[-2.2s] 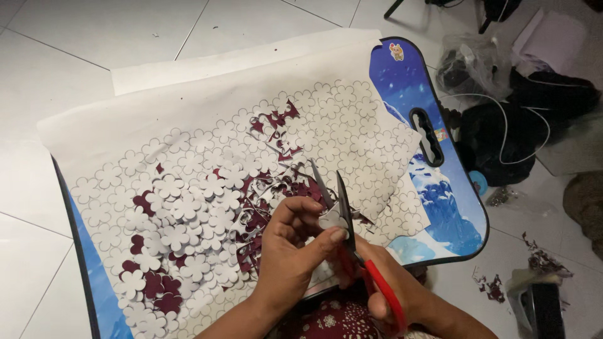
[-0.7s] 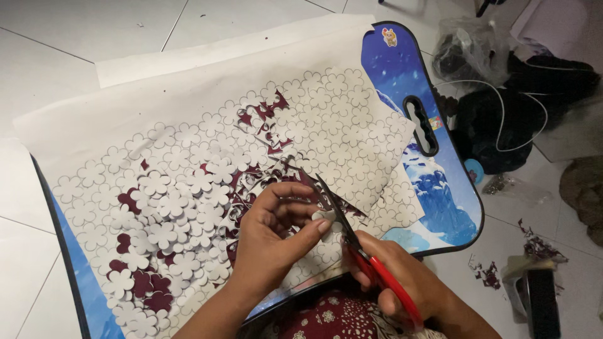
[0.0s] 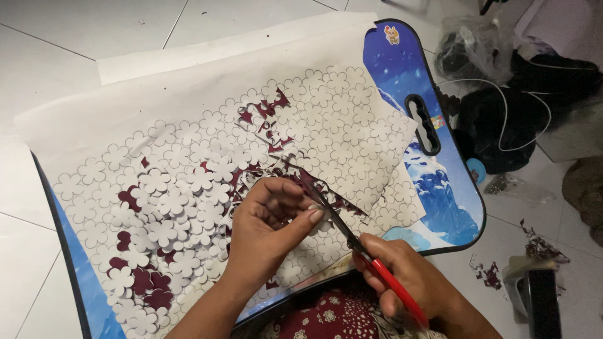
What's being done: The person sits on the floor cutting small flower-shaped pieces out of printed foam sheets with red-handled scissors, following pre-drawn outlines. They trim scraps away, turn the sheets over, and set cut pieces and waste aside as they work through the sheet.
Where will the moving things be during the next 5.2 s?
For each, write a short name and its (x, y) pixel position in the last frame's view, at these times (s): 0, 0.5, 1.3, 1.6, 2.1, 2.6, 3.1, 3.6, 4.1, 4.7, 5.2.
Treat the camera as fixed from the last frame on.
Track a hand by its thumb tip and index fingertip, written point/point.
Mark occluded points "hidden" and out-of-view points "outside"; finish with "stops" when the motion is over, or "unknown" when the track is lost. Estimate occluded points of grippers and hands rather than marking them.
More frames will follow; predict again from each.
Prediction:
red-handled scissors: (357, 246) (363, 231) (361, 248) (361, 247) (360, 246) (359, 246) (361, 249) stops
small white foam flower: (318, 216) (312, 206) (323, 208) (324, 210) (322, 210) (319, 209) (315, 209) (330, 219) (334, 218) (340, 219) (338, 224)
left hand: (312, 214)/(299, 192) (303, 197)/(304, 190) (316, 215)/(303, 172) (319, 217)/(303, 173) (317, 214)/(301, 172) (312, 211)/(294, 166) (310, 210)/(294, 169) (326, 224)/(309, 202) (337, 230)/(329, 212) (336, 231)/(333, 230) (329, 220)/(328, 213)
right hand: (395, 297)/(365, 275) (397, 272)/(362, 261) (385, 302)/(347, 252) (384, 302)/(347, 252) (378, 296)/(352, 258) (384, 303)/(370, 269) (388, 304)/(370, 273) (389, 306)/(348, 258) (391, 299)/(332, 239) (385, 298)/(337, 248) (382, 300)/(338, 248)

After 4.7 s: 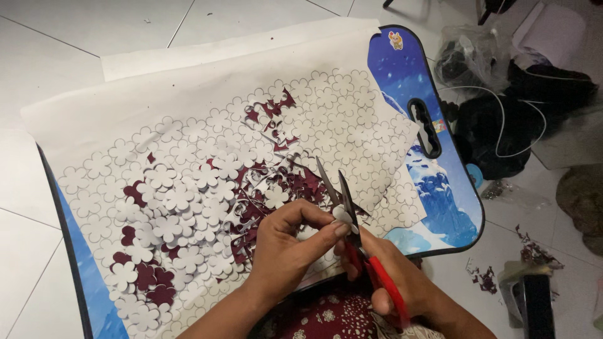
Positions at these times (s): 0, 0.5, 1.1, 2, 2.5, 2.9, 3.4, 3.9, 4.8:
red-handled scissors: (361, 250) (359, 252) (364, 252) (363, 252) (362, 253) (361, 255) (362, 258) (373, 225) (363, 226)
small white foam flower: (342, 218) (340, 223) (345, 235) (335, 230) (334, 230) (326, 233) (319, 233) (296, 208) hidden
left hand: (339, 230)/(335, 229) (332, 220)/(331, 213) (336, 232)/(335, 217) (326, 226)/(312, 209) (324, 227)/(310, 210) (315, 231)/(295, 211) (309, 227)/(284, 210) (289, 206)/(278, 198) (281, 171)/(270, 163)
right hand: (388, 296)/(338, 249) (385, 299)/(339, 248) (397, 299)/(349, 263) (392, 304)/(364, 268) (393, 305)/(366, 274) (395, 310)/(369, 278) (392, 315)/(373, 278) (406, 253)/(370, 253) (387, 247)/(362, 256)

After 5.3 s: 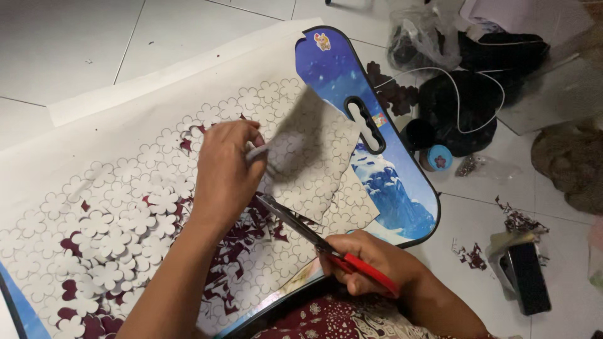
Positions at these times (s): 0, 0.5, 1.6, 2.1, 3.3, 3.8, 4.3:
red-handled scissors: (326, 250) (363, 281) (393, 305) (360, 283) (363, 287) (363, 292) (358, 291)
flower-printed foam sheet: (306, 155) (257, 188) (271, 207) (283, 212) (280, 210) (296, 220) (295, 226)
left hand: (263, 152)/(259, 141) (276, 224)/(216, 185) (297, 260)/(270, 223) (306, 264)/(282, 226) (306, 264)/(281, 227) (297, 251)/(276, 218) (311, 267)/(291, 229)
right hand: (360, 288)/(333, 276) (400, 311)/(367, 303) outside/(390, 300) (380, 319)/(353, 290) (373, 332)/(383, 312) (373, 329)/(361, 306) (372, 323)/(374, 315)

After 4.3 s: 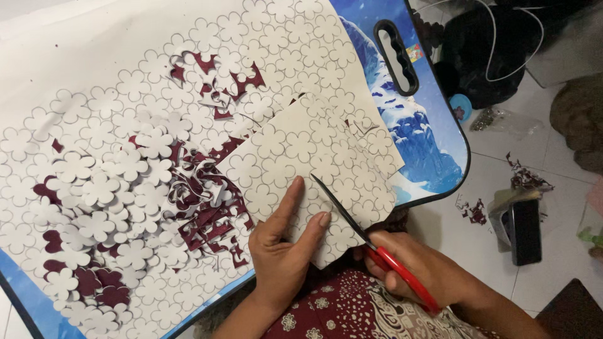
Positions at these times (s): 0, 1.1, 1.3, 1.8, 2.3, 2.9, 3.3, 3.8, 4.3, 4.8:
red-handled scissors: (369, 244) (373, 243) (372, 246) (372, 243) (371, 240) (371, 237) (369, 234) (423, 252) (362, 236) (359, 236)
flower-printed foam sheet: (307, 177) (316, 178) (327, 188) (326, 188) (327, 185) (326, 184) (328, 183) (332, 186) (336, 191) (342, 191)
left hand: (323, 220)/(302, 180) (311, 205)/(287, 168) (324, 221)/(307, 183) (325, 219)/(307, 181) (319, 216)/(298, 178) (307, 204)/(285, 170) (297, 198)/(280, 166) (296, 197)/(286, 170) (311, 218)/(290, 182) (317, 227)/(295, 189)
right hand: (387, 276)/(382, 267) (385, 275)/(382, 264) (388, 277)/(382, 271) (392, 276)/(383, 270) (379, 269)/(381, 267) (372, 265)/(382, 263) (374, 262)/(382, 259) (442, 284)/(421, 257) (392, 266)/(347, 230) (385, 276)/(365, 218)

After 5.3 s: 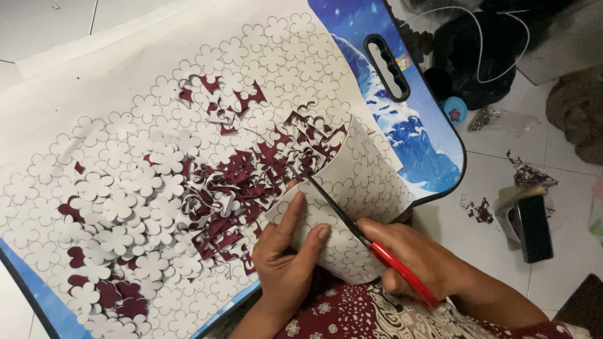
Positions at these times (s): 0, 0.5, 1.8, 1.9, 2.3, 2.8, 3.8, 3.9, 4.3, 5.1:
red-handled scissors: (365, 241) (364, 240) (348, 230) (348, 229) (343, 225) (332, 227) (368, 205) (366, 205) (427, 196) (488, 182)
flower-printed foam sheet: (345, 198) (345, 196) (365, 182) (366, 181) (365, 175) (345, 170) (320, 160) (320, 160) (320, 160) (317, 170)
narrow flower-printed foam strip: hidden hidden (334, 258) (334, 257) (331, 253) (314, 254) (291, 235) (290, 226) (347, 177) (392, 163)
left hand: (324, 231)/(300, 198) (313, 226)/(301, 200) (316, 230)/(311, 206) (315, 229)/(310, 205) (310, 228)/(305, 205) (285, 229)/(281, 205) (245, 218)/(231, 193) (245, 216)/(234, 191) unknown
right hand: (393, 280)/(363, 242) (391, 274)/(346, 236) (368, 269)/(325, 262) (368, 267)/(325, 262) (364, 263)/(322, 262) (356, 263)/(312, 247) (349, 246)/(359, 223) (355, 242)/(367, 225) (396, 215)/(407, 208) (450, 191)/(465, 186)

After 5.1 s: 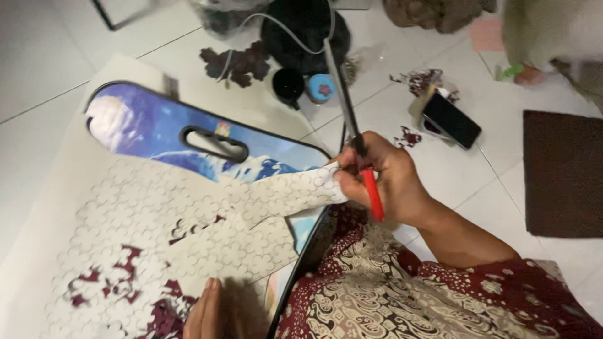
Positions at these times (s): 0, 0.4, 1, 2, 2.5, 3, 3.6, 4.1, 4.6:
red-handled scissors: (360, 151) (333, 129) (382, 141) (240, 226) (490, 87) (563, 130) (478, 163) (346, 141) (301, 228)
flower-printed foam sheet: (231, 252) (210, 259) (222, 251) (197, 271) (231, 255) (211, 253) (178, 258) (146, 270) (59, 290)
narrow flower-printed foam strip: (285, 193) (279, 182) (250, 248) (244, 317) (403, 95) (494, 118) (523, 120) hidden hidden
left hand: (230, 298)/(212, 282) (220, 276)/(175, 266) (224, 279)/(166, 265) (239, 281)/(194, 264) (195, 284)/(182, 263) (180, 278)/(162, 256) (179, 283)/(154, 263) (181, 272)/(143, 261) (159, 281)/(130, 270)
right hand: (341, 178)/(348, 166) (320, 159)/(328, 139) (331, 216)/(328, 185) (267, 246)/(257, 220) (446, 106)/(459, 100) (521, 118)/(532, 120) (461, 150)/(470, 162) (352, 166)/(339, 154) (311, 253)/(311, 218)

